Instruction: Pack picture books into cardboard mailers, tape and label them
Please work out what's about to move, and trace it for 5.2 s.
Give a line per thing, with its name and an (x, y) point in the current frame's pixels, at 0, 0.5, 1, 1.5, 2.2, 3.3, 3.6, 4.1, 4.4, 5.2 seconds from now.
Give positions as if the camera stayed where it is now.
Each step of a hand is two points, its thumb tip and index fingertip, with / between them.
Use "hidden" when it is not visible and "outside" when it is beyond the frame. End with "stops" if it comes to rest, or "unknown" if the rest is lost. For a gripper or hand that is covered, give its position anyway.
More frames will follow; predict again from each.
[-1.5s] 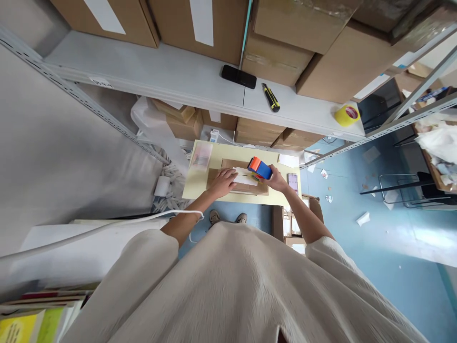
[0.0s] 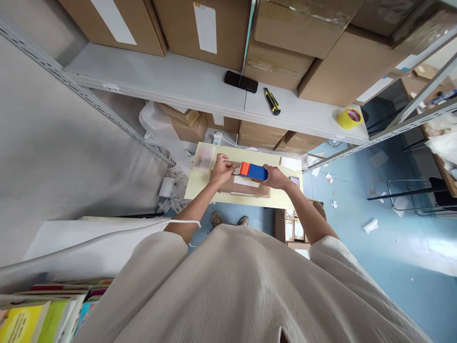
blue and orange tape dispenser: (253, 171) (254, 172) (250, 172) (251, 172) (251, 172) (292, 180) (288, 182) (287, 183) (291, 183) (279, 181)
right hand: (261, 182)/(260, 173) (262, 181)/(264, 174) (260, 180)/(260, 173) (260, 181)/(260, 174) (261, 182)/(259, 174) (306, 189)/(301, 183) (300, 191)/(295, 183) (297, 191)/(292, 183) (301, 191)/(296, 183) (287, 187)/(283, 179)

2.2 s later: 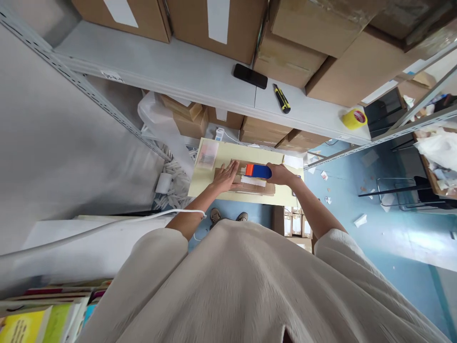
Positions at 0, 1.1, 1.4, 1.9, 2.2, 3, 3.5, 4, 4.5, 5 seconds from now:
blue and orange tape dispenser: (258, 171) (297, 178) (293, 180) (291, 181) (295, 181) (284, 179) (290, 176) (284, 174) (283, 171) (287, 175)
left hand: (242, 185)/(240, 161) (241, 183)/(241, 164) (241, 183)/(240, 163) (240, 183)/(239, 163) (240, 183)/(239, 163) (241, 182)/(239, 163) (242, 183)/(240, 163) (241, 183)/(240, 163) (241, 183)/(240, 163) (238, 168)/(233, 155)
right hand: (268, 180)/(266, 173) (310, 187)/(306, 181) (304, 189)/(299, 182) (300, 189)/(295, 181) (304, 189)/(299, 182) (291, 185)/(287, 177) (286, 182)/(291, 182) (285, 180)/(284, 180) (281, 176)/(281, 176) (272, 175)/(275, 171)

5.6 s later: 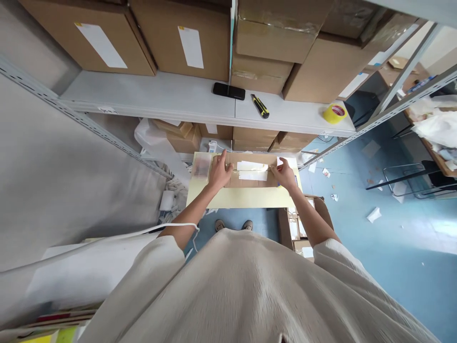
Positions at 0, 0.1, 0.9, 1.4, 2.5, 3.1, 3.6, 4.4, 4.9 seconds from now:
left hand: (230, 166)/(226, 151) (230, 165)/(226, 150) (226, 191)/(227, 183) (231, 176)/(230, 173) (225, 184)/(225, 180) (228, 199)/(227, 193) (233, 177)/(238, 174) (222, 184)/(225, 174) (218, 194)/(226, 191)
right hand: (271, 167)/(278, 159) (271, 165)/(278, 157) (263, 183)/(267, 180) (263, 173)/(266, 171) (259, 180)/(262, 178) (261, 191)/(265, 191) (258, 176)/(256, 176) (262, 170)/(260, 164) (258, 169)/(255, 157)

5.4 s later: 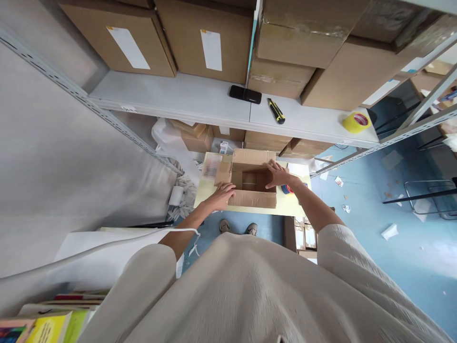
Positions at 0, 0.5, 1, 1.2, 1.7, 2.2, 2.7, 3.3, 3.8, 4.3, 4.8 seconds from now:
pale pink plastic-wrapped packet: (211, 166) (211, 166) (211, 166) (211, 166) (211, 166) (211, 166) (214, 164) (209, 156) (251, 171) (254, 184) (254, 184)
left hand: (226, 203)/(232, 200) (233, 197)/(236, 195) (237, 198)/(241, 189) (234, 194)/(237, 180) (206, 172)/(206, 169) (211, 171)/(205, 169) (211, 172)/(208, 170) (205, 163)/(201, 163) (243, 173)/(242, 169) (245, 173)/(247, 169) (218, 178)/(215, 167)
right hand: (265, 189)/(264, 163) (265, 198)/(263, 169) (268, 199)/(266, 169) (268, 199)/(267, 168) (269, 199)/(268, 169) (268, 199)/(269, 169) (267, 199)/(269, 169) (269, 199)/(269, 169) (268, 196)/(273, 169) (277, 187)/(282, 168) (276, 181)/(276, 167)

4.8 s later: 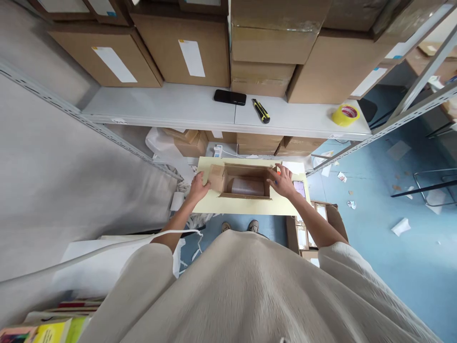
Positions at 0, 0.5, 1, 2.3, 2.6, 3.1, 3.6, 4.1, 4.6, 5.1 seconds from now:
blue and orange tape dispenser: (279, 172) (279, 172) (279, 172) (279, 172) (279, 172) (279, 172) (279, 172) (299, 172) (298, 165) (219, 171)
left hand: (210, 181)/(206, 171) (230, 193)/(231, 180) (230, 189)/(231, 183) (229, 186)/(229, 174) (229, 186)/(228, 174) (228, 188)/(227, 176) (239, 191)/(241, 180) stops
right hand: (267, 181)/(267, 166) (267, 167)/(268, 161) unknown

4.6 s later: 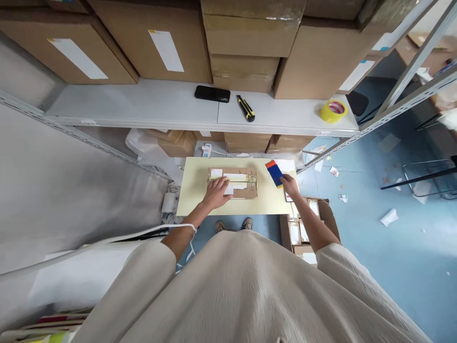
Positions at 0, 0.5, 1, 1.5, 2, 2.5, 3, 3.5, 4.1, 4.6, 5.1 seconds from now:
blue and orange tape dispenser: (275, 172) (242, 174) (247, 177) (257, 178) (255, 179) (248, 178) (249, 174) (238, 176) (237, 179) stops
left hand: (230, 195)/(230, 181) (227, 195)/(230, 183) (227, 196)/(231, 184) (230, 183)/(233, 177) (243, 176)/(239, 171) (232, 177)/(225, 167) (204, 174)/(194, 166) (199, 182)/(190, 175) (208, 185)/(203, 180) (212, 186)/(208, 181) (219, 186)/(219, 171)
right hand: (279, 176)/(277, 177) (252, 167)/(253, 173) (251, 189)/(255, 177) (258, 188)/(261, 179) (258, 189)/(260, 179) (254, 188)/(255, 178) (257, 184)/(258, 175) (251, 185)/(249, 178) (251, 186)/(248, 179) (251, 187)/(248, 180) (247, 187)/(244, 178)

